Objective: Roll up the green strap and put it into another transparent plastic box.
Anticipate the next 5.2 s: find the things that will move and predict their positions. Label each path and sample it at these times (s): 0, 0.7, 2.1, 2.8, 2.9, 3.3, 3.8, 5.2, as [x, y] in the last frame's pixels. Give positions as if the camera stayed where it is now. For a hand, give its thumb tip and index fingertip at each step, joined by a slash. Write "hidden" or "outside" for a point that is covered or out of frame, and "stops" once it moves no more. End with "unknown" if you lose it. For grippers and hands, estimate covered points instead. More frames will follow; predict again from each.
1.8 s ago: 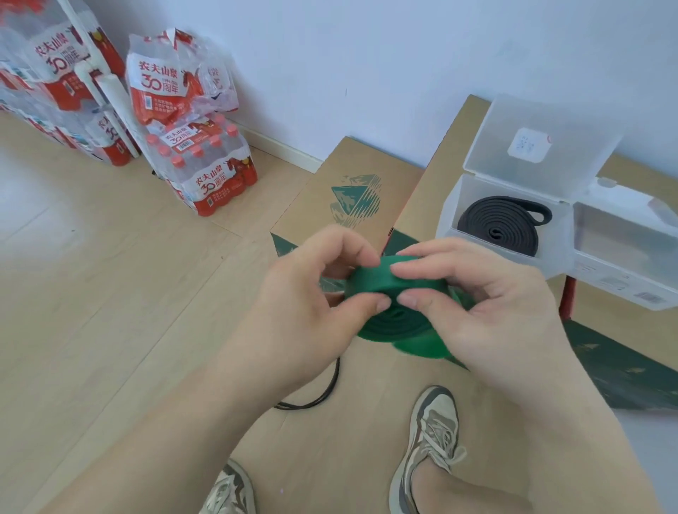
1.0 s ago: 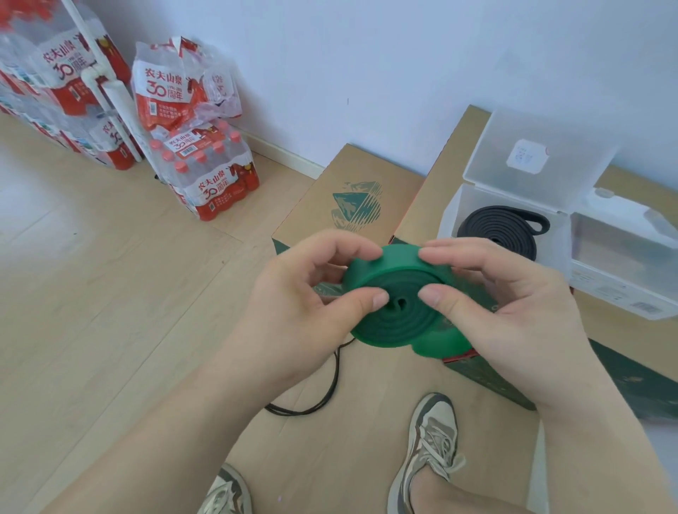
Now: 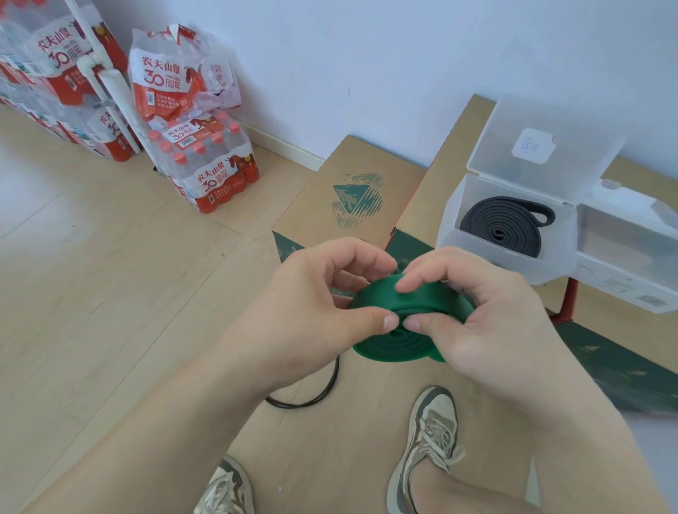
green strap: [399, 320] [403, 307] [397, 312] [402, 316] [401, 307] [404, 319] [458, 308] outside
left hand: [394, 323]/[397, 273] [383, 292]/[387, 263] [387, 307]/[386, 275] [399, 306]/[390, 266] [395, 313]/[389, 267] [395, 306]/[396, 267] [441, 281]/[464, 247] [614, 251]/[633, 233]
right hand: [413, 324]/[404, 296] [430, 280]/[420, 265] [411, 302]/[417, 266] [412, 300]/[412, 271] [407, 307]/[412, 266] [422, 293]/[426, 271] [506, 264]/[491, 249] outside

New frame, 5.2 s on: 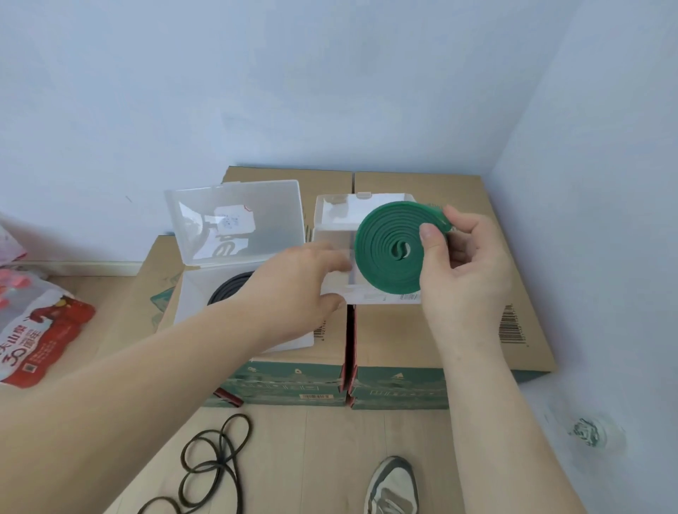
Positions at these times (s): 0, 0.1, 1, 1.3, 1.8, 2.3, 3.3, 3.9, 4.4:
green strap: [400, 248] [406, 238] [431, 319] [433, 308] [421, 307] [414, 322] [448, 323] [437, 321] [412, 323]
clear plastic box with large white label: [360, 254] [360, 254] [408, 313] [403, 305] [395, 294] [407, 295] stops
left hand: [341, 291]/[353, 263] [341, 284]/[355, 286] [402, 362]/[384, 260] [409, 348]/[383, 249] [416, 353]/[392, 247] [418, 358]/[423, 293] [447, 357]/[427, 317] [443, 345]/[434, 292] [355, 326]/[372, 301]
right hand: [431, 227]/[444, 211] [440, 220]/[457, 204] [446, 285]/[439, 264] [452, 274]/[449, 259] [442, 269]/[435, 258] [440, 309]/[436, 302] [451, 342]/[452, 306] [446, 346]/[450, 310] [412, 325]/[421, 290]

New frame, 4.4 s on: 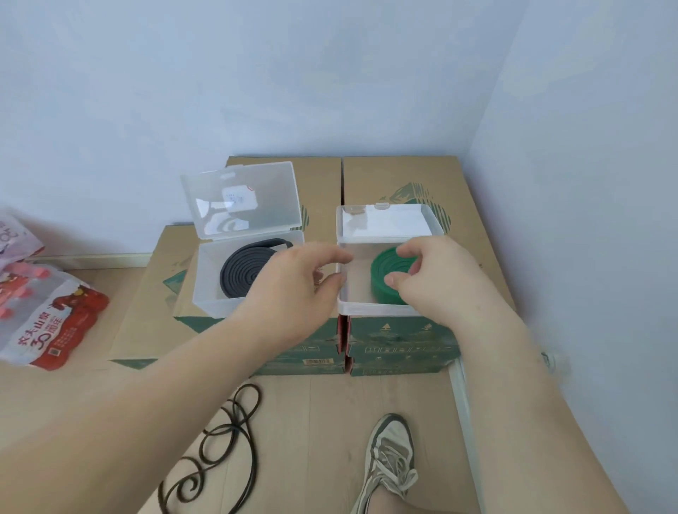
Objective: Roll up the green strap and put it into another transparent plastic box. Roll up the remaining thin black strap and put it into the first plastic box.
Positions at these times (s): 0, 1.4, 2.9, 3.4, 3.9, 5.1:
green strap: [390, 273] hidden [417, 263] stops
thin black strap: [220, 450] [175, 455] hidden hidden hidden hidden
left hand: [341, 273]/[355, 253] [156, 472]/[168, 462] outside unknown
right hand: [389, 273]/[397, 247] [172, 446]/[175, 438] outside unknown

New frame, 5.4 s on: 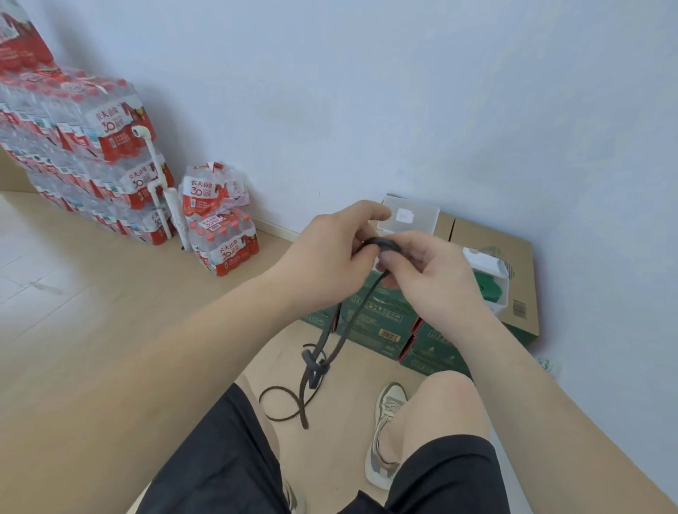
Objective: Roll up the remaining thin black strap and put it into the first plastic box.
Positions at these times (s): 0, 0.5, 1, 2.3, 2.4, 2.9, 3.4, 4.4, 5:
thin black strap: [335, 329] [331, 343] [332, 325] [332, 289] [331, 295] [317, 278] [322, 270] [309, 270] [318, 268]
left hand: [369, 247]/[389, 214] [319, 307]/[333, 306] [362, 251]/[376, 221] [318, 320]/[324, 310] [315, 317]/[328, 312] [322, 259]/[327, 241] [306, 299]/[306, 299] [294, 284]/[298, 286] [313, 276]/[321, 269]
right hand: [385, 255]/[372, 239] [425, 247]/[423, 245] [385, 243]/[371, 234] [373, 242]/[367, 239] [375, 249]/[370, 245] [332, 267]/[324, 253] [355, 236]/[351, 236] [347, 245]/[341, 241] [330, 265]/[328, 259]

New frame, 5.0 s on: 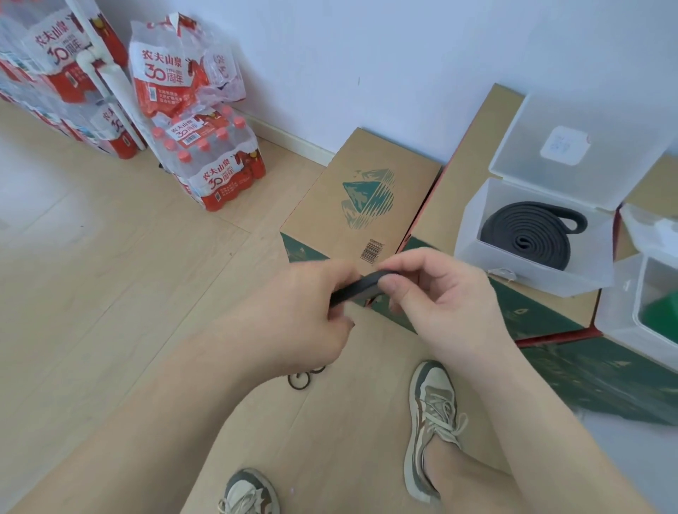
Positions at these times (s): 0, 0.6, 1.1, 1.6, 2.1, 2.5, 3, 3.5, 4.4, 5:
thin black strap: [356, 288] [365, 327] [360, 319] [357, 259] [370, 328] [397, 326] [394, 303] [384, 274] [379, 288] [390, 274]
left hand: [343, 306]/[363, 294] [361, 297]/[389, 272] [370, 295]/[391, 272] [349, 270]/[352, 270] [376, 277]/[381, 275] [365, 265]/[382, 252] [375, 278]/[397, 262] [362, 266]/[383, 262] [370, 296]/[362, 296] [367, 271]/[391, 253]
right hand: [385, 278]/[382, 269] [377, 301]/[372, 260] [393, 301]/[378, 262] [431, 281]/[425, 272] [383, 300]/[383, 254] [396, 279]/[391, 260] [398, 276]/[396, 272] [391, 286]/[393, 280] [385, 296]/[385, 284] [396, 281]/[391, 272]

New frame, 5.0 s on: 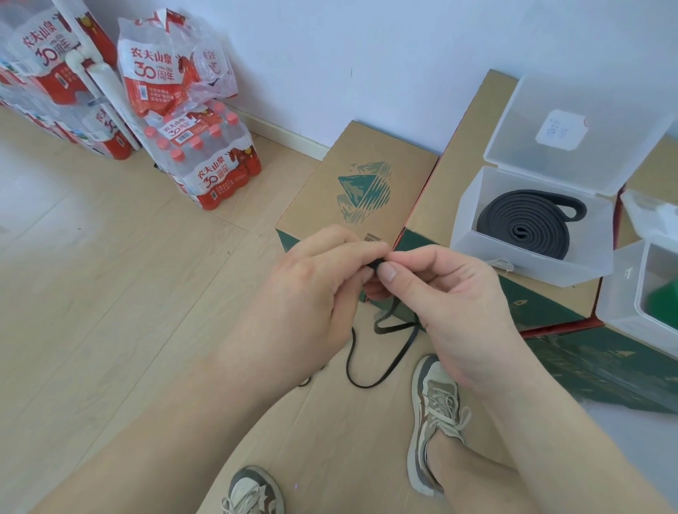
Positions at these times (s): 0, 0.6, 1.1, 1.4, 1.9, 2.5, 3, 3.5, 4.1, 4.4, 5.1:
thin black strap: [379, 268] [385, 274] [384, 269] [385, 268] [388, 272] [384, 263] [377, 269] [372, 270] [372, 269] [381, 252] [384, 245]
left hand: [356, 265]/[381, 246] [376, 278]/[372, 277] [362, 269]/[390, 242] [360, 264]/[380, 245] [379, 281]/[373, 270] [375, 271]/[359, 263] [370, 275]/[391, 255] [368, 277]/[383, 244] [375, 276]/[379, 246] [378, 262]/[366, 234] [381, 260]/[364, 229]
right hand: [385, 275]/[381, 265] [387, 271]/[389, 266] [395, 269]/[396, 260] [394, 274]/[391, 263] [400, 272]/[396, 264] [400, 276]/[398, 264] [394, 281]/[393, 272] [391, 278]/[378, 272] [395, 277]/[382, 269] [401, 275]/[407, 252] [398, 272]/[406, 243]

